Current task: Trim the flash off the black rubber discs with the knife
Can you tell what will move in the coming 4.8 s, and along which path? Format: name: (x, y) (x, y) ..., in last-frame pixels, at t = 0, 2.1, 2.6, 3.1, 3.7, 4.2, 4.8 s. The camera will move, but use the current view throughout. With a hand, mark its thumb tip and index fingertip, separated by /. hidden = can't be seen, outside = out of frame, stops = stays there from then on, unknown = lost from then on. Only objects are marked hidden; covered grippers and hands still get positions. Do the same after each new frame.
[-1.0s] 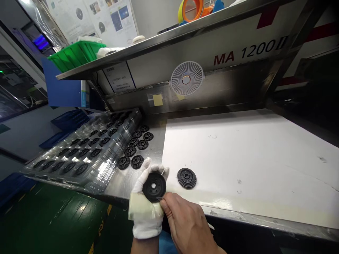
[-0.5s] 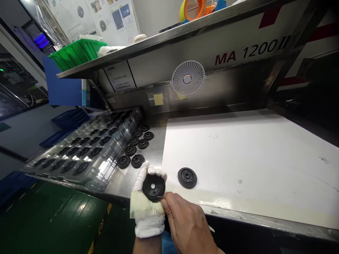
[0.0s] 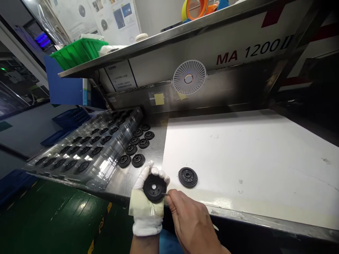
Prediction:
black rubber disc: (155, 188) (147, 174) (144, 172) stops
black rubber disc: (188, 177) (188, 177) (193, 177) (154, 181) (156, 184) (156, 192) (157, 194)
white utility knife: (188, 210) (210, 200) (230, 181) (205, 191) (193, 194) (192, 201) (192, 202)
left hand: (150, 168)/(151, 164) (154, 171)/(153, 162) (202, 183)/(196, 166) (144, 171)/(150, 164) (147, 174)/(152, 165) (152, 174)/(155, 170) (153, 175)/(156, 173)
right hand: (170, 198)/(171, 207) (205, 206)/(196, 189) (220, 179)/(212, 168) (198, 187)/(193, 183) (185, 191)/(183, 198) (181, 193)/(186, 205) (175, 193)/(179, 202)

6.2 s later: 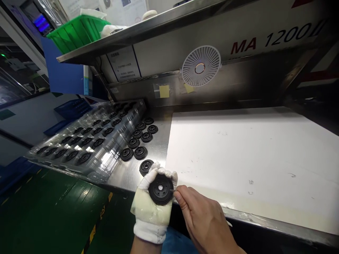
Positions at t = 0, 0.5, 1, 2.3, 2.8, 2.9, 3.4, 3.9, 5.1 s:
black rubber disc: (161, 189) (159, 190) (158, 192) (165, 193) (160, 199) (160, 198) (162, 201) (162, 201) (158, 194)
white utility knife: (197, 206) (194, 208) (189, 214) (228, 220) (214, 205) (213, 203) (213, 201) (206, 195) (203, 192)
left hand: (157, 170)/(156, 165) (150, 178)/(154, 163) (153, 174)/(152, 165) (154, 173)/(153, 166) (154, 176)/(157, 171) (158, 179)/(157, 171) (159, 174)/(163, 173) (159, 176)/(163, 177) (148, 175)/(156, 168)
right hand: (178, 194)/(179, 203) (175, 199)/(177, 209) (166, 211)/(172, 220) (184, 206)/(188, 211) (178, 198)/(178, 196) (177, 194)/(180, 198) (176, 193)/(178, 198) (174, 192)/(178, 200) (181, 189)/(182, 193)

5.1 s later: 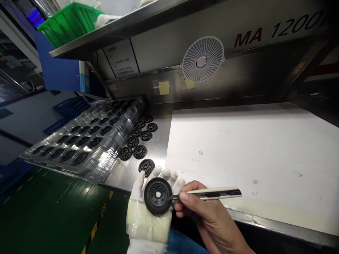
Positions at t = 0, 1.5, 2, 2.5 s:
black rubber disc: (158, 195) (165, 196) (168, 204) (167, 205)
white utility knife: (206, 195) hidden (222, 207) (222, 205)
left hand: (148, 176)/(155, 168) (174, 193)/(166, 184) (171, 192)/(169, 193) (171, 187)/(168, 195)

